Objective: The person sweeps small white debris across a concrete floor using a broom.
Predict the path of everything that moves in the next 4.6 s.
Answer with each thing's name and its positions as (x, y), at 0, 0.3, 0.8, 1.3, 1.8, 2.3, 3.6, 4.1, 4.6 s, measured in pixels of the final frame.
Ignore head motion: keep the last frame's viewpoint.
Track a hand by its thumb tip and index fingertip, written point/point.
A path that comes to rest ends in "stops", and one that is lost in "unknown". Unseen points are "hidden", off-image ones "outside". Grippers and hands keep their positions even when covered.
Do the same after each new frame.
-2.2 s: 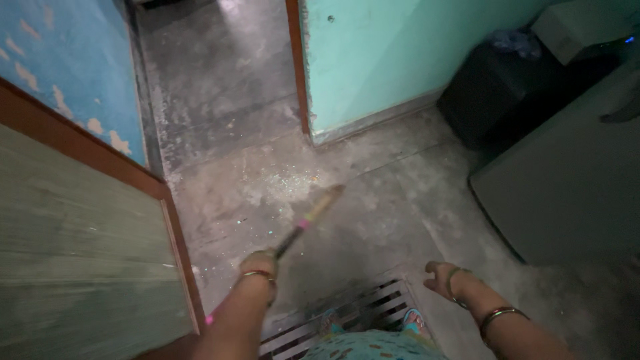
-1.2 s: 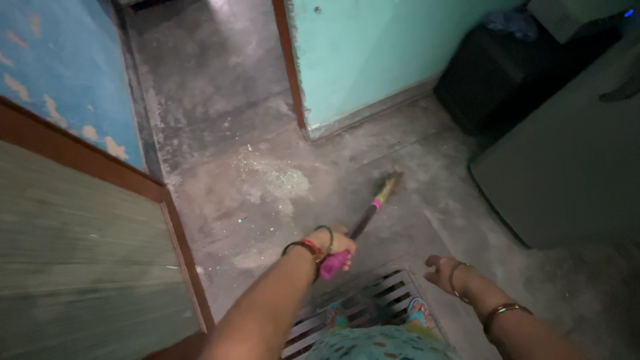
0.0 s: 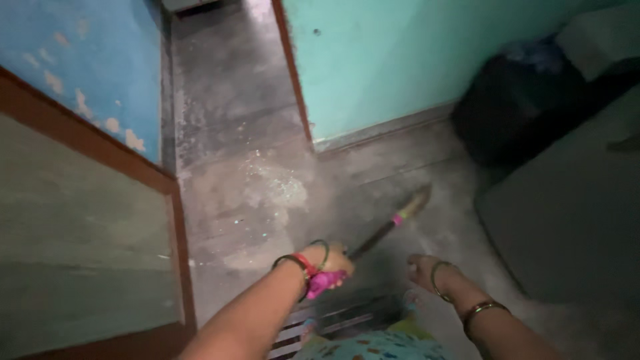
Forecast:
grass broom with black and pink handle: (378, 236) (443, 234) (363, 198) (411, 167) (463, 158) (364, 174) (315, 182) (353, 193) (381, 177)
left hand: (352, 273)/(346, 257) (424, 260)/(424, 246) (359, 228)/(356, 220) (403, 195)/(396, 184) (462, 182)/(454, 171) (366, 202)/(360, 194) (311, 222)/(306, 220) (347, 232)/(332, 217) (383, 200)/(379, 209)
right hand: (412, 275)/(411, 261) (481, 273)/(484, 264) (477, 249)/(472, 237) (470, 228)/(467, 221) (514, 200)/(507, 191) (478, 198)/(476, 191) (465, 202)/(461, 192) (457, 212)/(446, 204) (470, 216)/(467, 213)

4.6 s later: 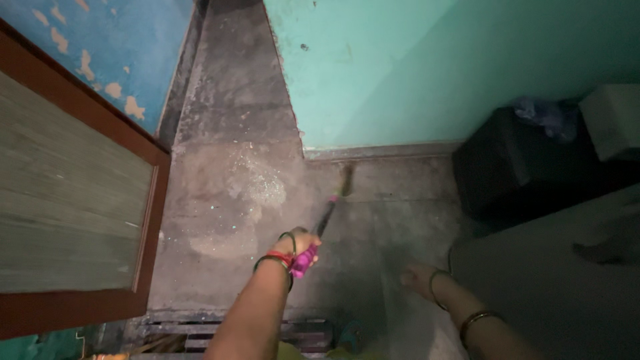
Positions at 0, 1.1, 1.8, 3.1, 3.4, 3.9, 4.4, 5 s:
grass broom with black and pink handle: (326, 217) (349, 243) (359, 250) (305, 248) (349, 234) (293, 234) (290, 204) (285, 222)
left hand: (318, 242)/(316, 249) (245, 276)/(248, 268) (234, 275)/(240, 264) (234, 248)/(239, 255) (235, 244)/(243, 238) (222, 264)/(228, 259) (211, 274)/(217, 269) (210, 274)/(217, 269)
right hand: (405, 282)/(408, 277) (367, 267)/(373, 265) (384, 288)/(391, 284) (332, 283)/(343, 282) (351, 266)/(362, 278) (307, 268)/(317, 272) (293, 224)/(300, 240) (292, 250)/(298, 262)

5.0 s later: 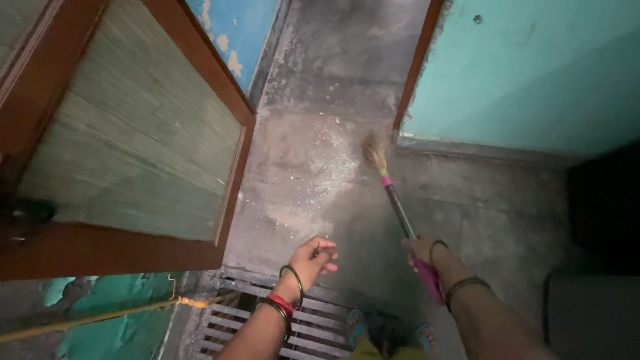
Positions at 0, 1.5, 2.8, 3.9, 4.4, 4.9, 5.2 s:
grass broom with black and pink handle: (398, 210) (418, 187) (432, 180) (396, 182) (327, 224) (304, 159) (288, 196)
left hand: (329, 252)/(334, 247) (308, 223)/(309, 220) (323, 220)/(324, 219) (286, 231)/(289, 229) (233, 230)/(238, 228) (196, 245)/(201, 243) (203, 224)/(207, 221)
right hand: (403, 241)/(407, 255) (460, 183)/(448, 179) (465, 182)/(460, 167) (437, 183)/(431, 179) (368, 212)/(358, 201) (333, 158)/(333, 156) (321, 182)/(314, 175)

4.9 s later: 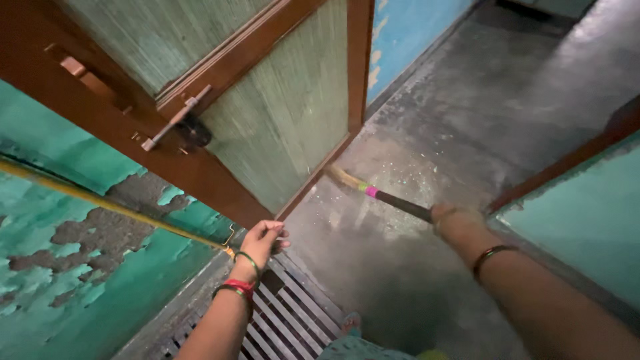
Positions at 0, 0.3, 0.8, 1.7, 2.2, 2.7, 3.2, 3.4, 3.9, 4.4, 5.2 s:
grass broom with black and pink handle: (406, 206) (376, 231) (384, 194) (368, 258) (391, 245) (409, 271) (416, 256) (397, 281) (426, 265) (388, 286) (372, 286)
left hand: (276, 227)/(280, 227) (292, 213)/(295, 212) (272, 232)/(275, 231) (293, 217)/(297, 215) (298, 223)/(301, 223) (306, 224)/(310, 224) (316, 222)/(319, 222) (319, 219)/(322, 220) (318, 221)/(321, 222) stops
right hand: (436, 221)/(434, 218) (415, 237)/(409, 226) (408, 204)/(412, 194) (398, 267)/(397, 252) (425, 264)/(427, 255) (451, 282)/(452, 278) (457, 283)/(459, 271) (445, 299)/(444, 282) (464, 285)/(470, 283) (430, 305)/(435, 295) (409, 305)/(412, 297)

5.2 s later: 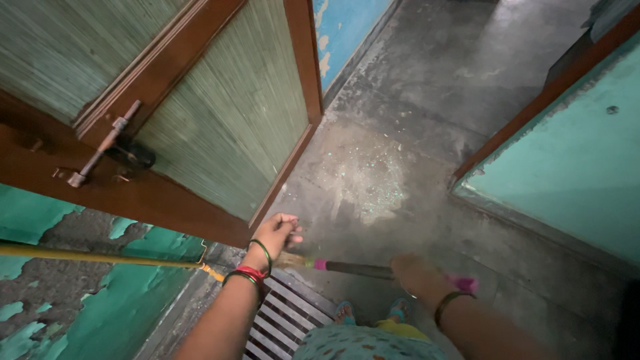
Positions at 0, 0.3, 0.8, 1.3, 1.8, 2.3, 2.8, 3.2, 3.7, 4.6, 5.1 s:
grass broom with black and pink handle: (360, 270) (373, 241) (410, 270) (414, 231) (386, 237) (364, 193) (340, 232) (396, 231) (373, 276) (435, 306) (459, 294)
left hand: (293, 221)/(296, 221) (288, 223)/(292, 223) (312, 219)/(314, 220) (330, 211)/(333, 211) (316, 182)/(319, 183) (272, 153)/(276, 156) (299, 155)/(303, 158) (302, 165)/(306, 167) (320, 188)/(323, 190) (340, 206)/(341, 208) (331, 211)/(332, 212)
right hand: (398, 281)/(400, 273) (402, 260)/(408, 252) (459, 265)/(456, 256) (454, 249)/(456, 238) (430, 239)/(427, 233) (379, 224)/(390, 221) (366, 252)/(375, 248) (408, 266)/(416, 264) (405, 306)/(410, 297) (470, 348)/(474, 334) (481, 349)/(490, 343)

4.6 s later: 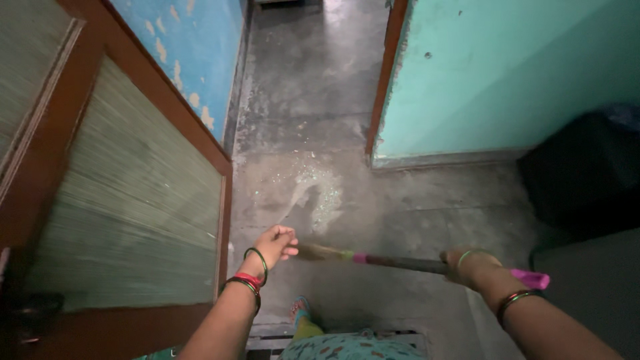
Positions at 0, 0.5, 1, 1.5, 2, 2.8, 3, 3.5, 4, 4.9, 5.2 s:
grass broom with black and pink handle: (408, 264) (418, 242) (425, 255) (400, 234) (446, 244) (424, 245) (412, 261) (391, 238) (372, 227) (356, 210) (358, 204)
left hand: (290, 233)/(292, 234) (285, 242)/(287, 242) (290, 241)/(292, 240) (289, 232)/(292, 231) (298, 237)/(300, 237) (293, 235)/(297, 237) (283, 233)/(286, 234) (286, 216)/(289, 216) (278, 209)/(281, 211) (260, 208)/(265, 210) (260, 209)/(265, 211)
right hand: (449, 277)/(446, 265) (455, 273)/(459, 264) (448, 288)/(454, 281) (441, 264)/(443, 262) (475, 273)/(481, 267) (447, 286)/(455, 279) (433, 298)/(440, 288) (406, 276)/(416, 281) (368, 255)/(373, 260) (354, 239)/(357, 243) (358, 229)/(363, 235)

